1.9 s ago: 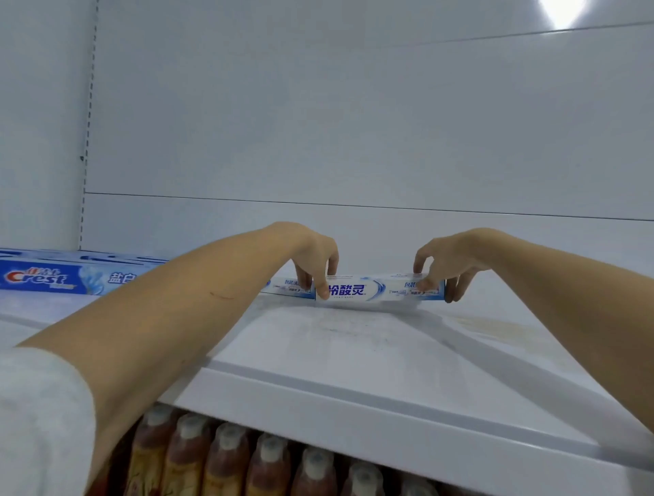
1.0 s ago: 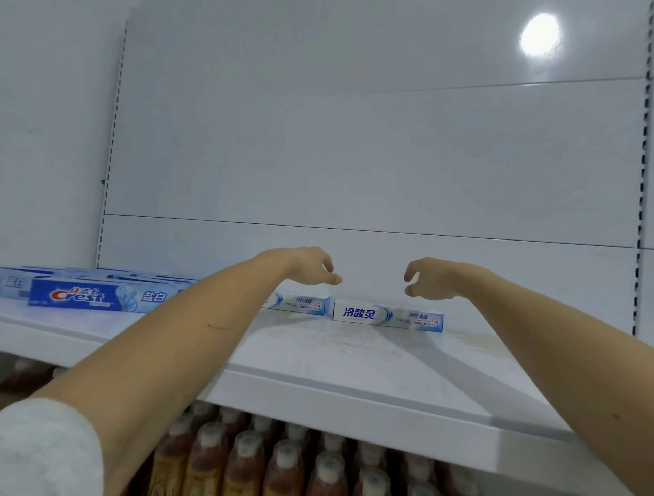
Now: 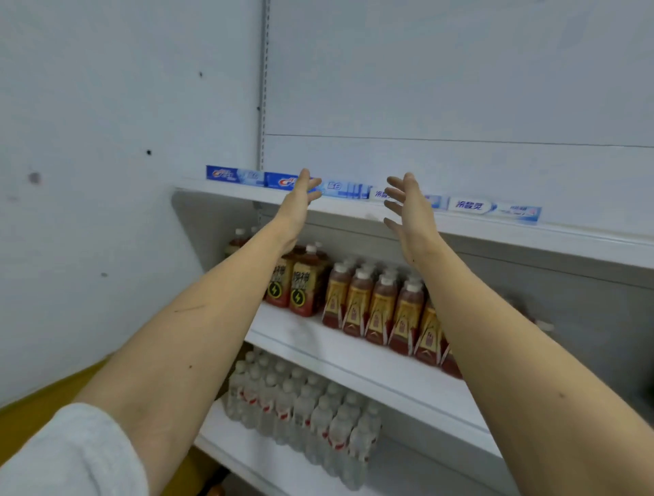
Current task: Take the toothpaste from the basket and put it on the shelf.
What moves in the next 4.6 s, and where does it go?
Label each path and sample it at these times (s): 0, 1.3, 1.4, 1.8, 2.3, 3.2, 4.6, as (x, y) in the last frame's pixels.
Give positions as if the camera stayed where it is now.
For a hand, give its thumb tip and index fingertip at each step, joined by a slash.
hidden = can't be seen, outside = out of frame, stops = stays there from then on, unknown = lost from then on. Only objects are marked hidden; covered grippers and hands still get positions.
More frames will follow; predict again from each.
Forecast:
white and blue toothpaste box: hidden outside outside outside outside outside (303, 416)
left hand: (304, 171)/(323, 181) outside outside outside outside outside (298, 434)/(293, 420)
right hand: (407, 176)/(385, 180) (296, 494)/outside outside outside outside outside (319, 433)/(323, 403)

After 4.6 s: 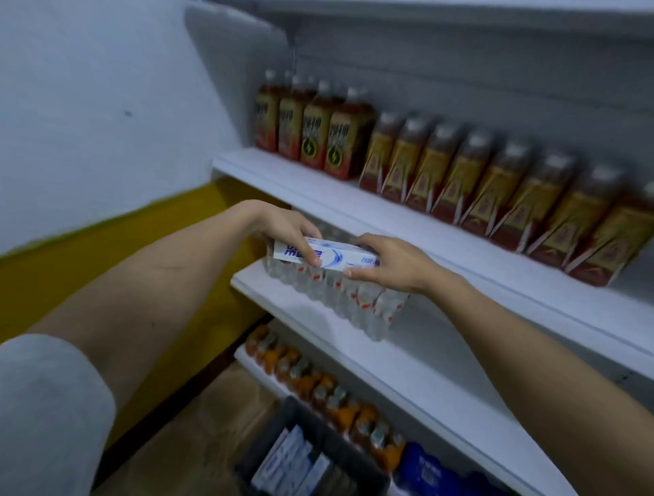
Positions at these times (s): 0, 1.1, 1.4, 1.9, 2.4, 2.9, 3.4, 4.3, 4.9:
white and blue toothpaste box: (327, 255) outside outside outside outside outside outside hidden hidden
left hand: (321, 270)/(319, 261) outside outside outside outside outside outside (248, 278)/(259, 281) (294, 451)/(301, 456)
right hand: (344, 272)/(351, 250) outside outside outside outside outside outside (287, 279)/(276, 281) (314, 435)/(310, 441)

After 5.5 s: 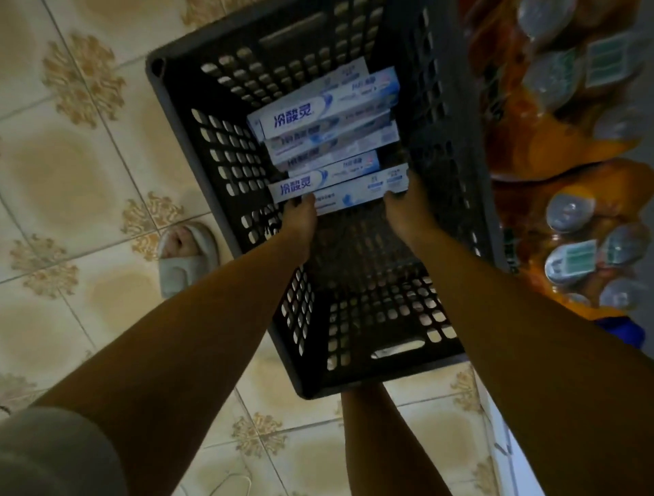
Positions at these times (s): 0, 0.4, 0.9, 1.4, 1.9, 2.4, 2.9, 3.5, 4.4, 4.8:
white and blue toothpaste box: (360, 190) (363, 195) (365, 236) (329, 264) hidden hidden hidden hidden hidden hidden
left hand: (313, 195)/(311, 199) (317, 196)/(321, 201) (302, 184)/(299, 202) (169, 107)/(232, 155) unknown
right hand: (388, 194)/(402, 172) (392, 202)/(398, 182) (410, 259)/(425, 257) (435, 318)/(454, 282) unknown

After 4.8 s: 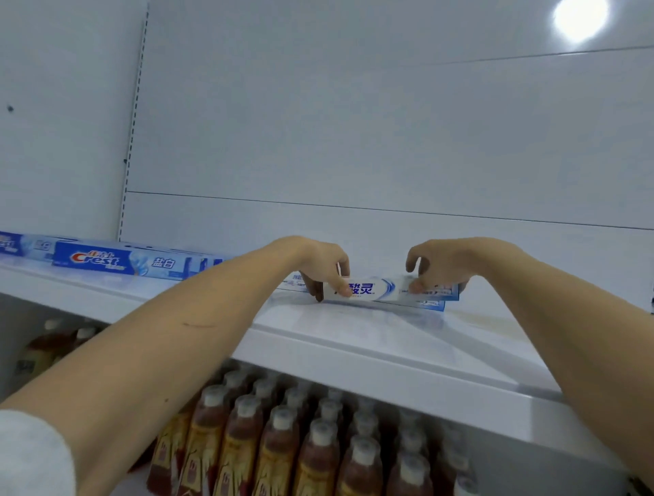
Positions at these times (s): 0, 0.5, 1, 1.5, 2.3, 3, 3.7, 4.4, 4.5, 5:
white and blue toothpaste box: (388, 289) (396, 301) stops
left hand: (349, 295)/(345, 279) (344, 292)/(346, 273) (324, 234)/(313, 238) (87, 169)/(126, 197) outside outside outside outside unknown
right hand: (409, 291)/(410, 272) (423, 291)/(410, 274) (365, 263)/(357, 244) (181, 175)/(189, 192) outside outside outside outside outside outside

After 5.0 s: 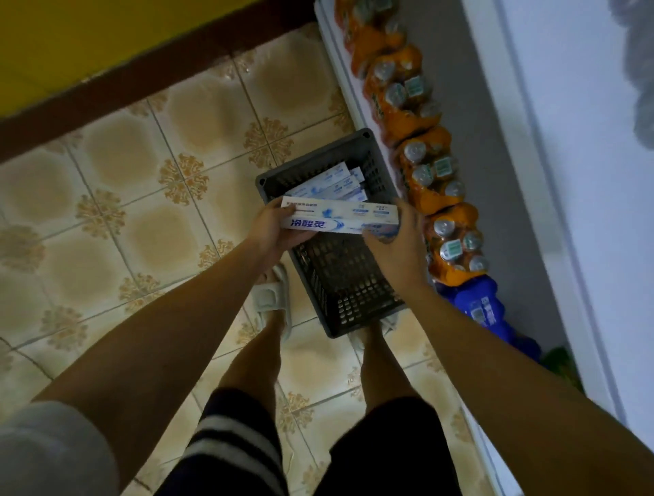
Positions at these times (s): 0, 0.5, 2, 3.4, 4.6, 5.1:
white and blue toothpaste box: (339, 216) (313, 268) hidden hidden hidden hidden
left hand: (294, 211)/(295, 203) (204, 230)/(228, 200) unknown
right hand: (365, 230)/(391, 200) (405, 332)/(428, 292) unknown

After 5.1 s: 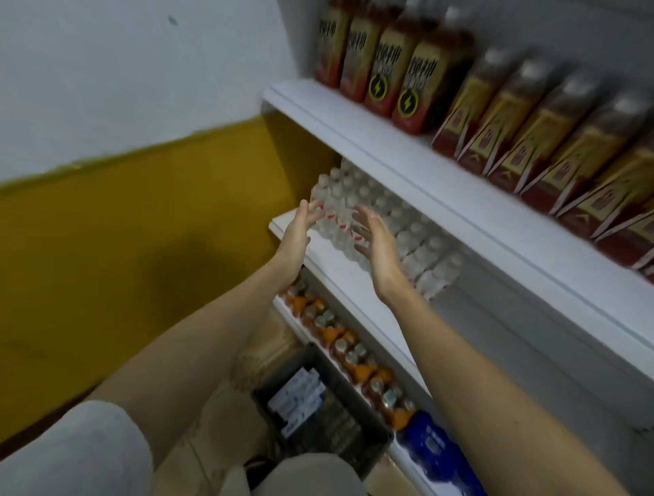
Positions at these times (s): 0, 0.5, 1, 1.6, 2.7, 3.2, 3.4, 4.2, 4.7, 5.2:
white and blue toothpaste box: (302, 417) (302, 417) (302, 417) (306, 412) (318, 442) (319, 415) (319, 404) (345, 328) (398, 223) (516, 4)
left hand: (302, 201)/(321, 201) (283, 303)/(297, 310) (302, 407)/(307, 408) (289, 434)/(284, 423) (296, 449)/(295, 434) (301, 395)/(304, 401) (304, 399)/(302, 399) (321, 324)/(327, 313) (370, 217)/(376, 207) outside
right hand: (370, 210)/(354, 204) (322, 317)/(317, 320) (318, 402)/(315, 405) (316, 412)/(321, 401) (337, 440)/(338, 440) (341, 427)/(340, 424) (343, 404)/(344, 404) (385, 338)/(390, 332) (424, 229)/(431, 219) outside

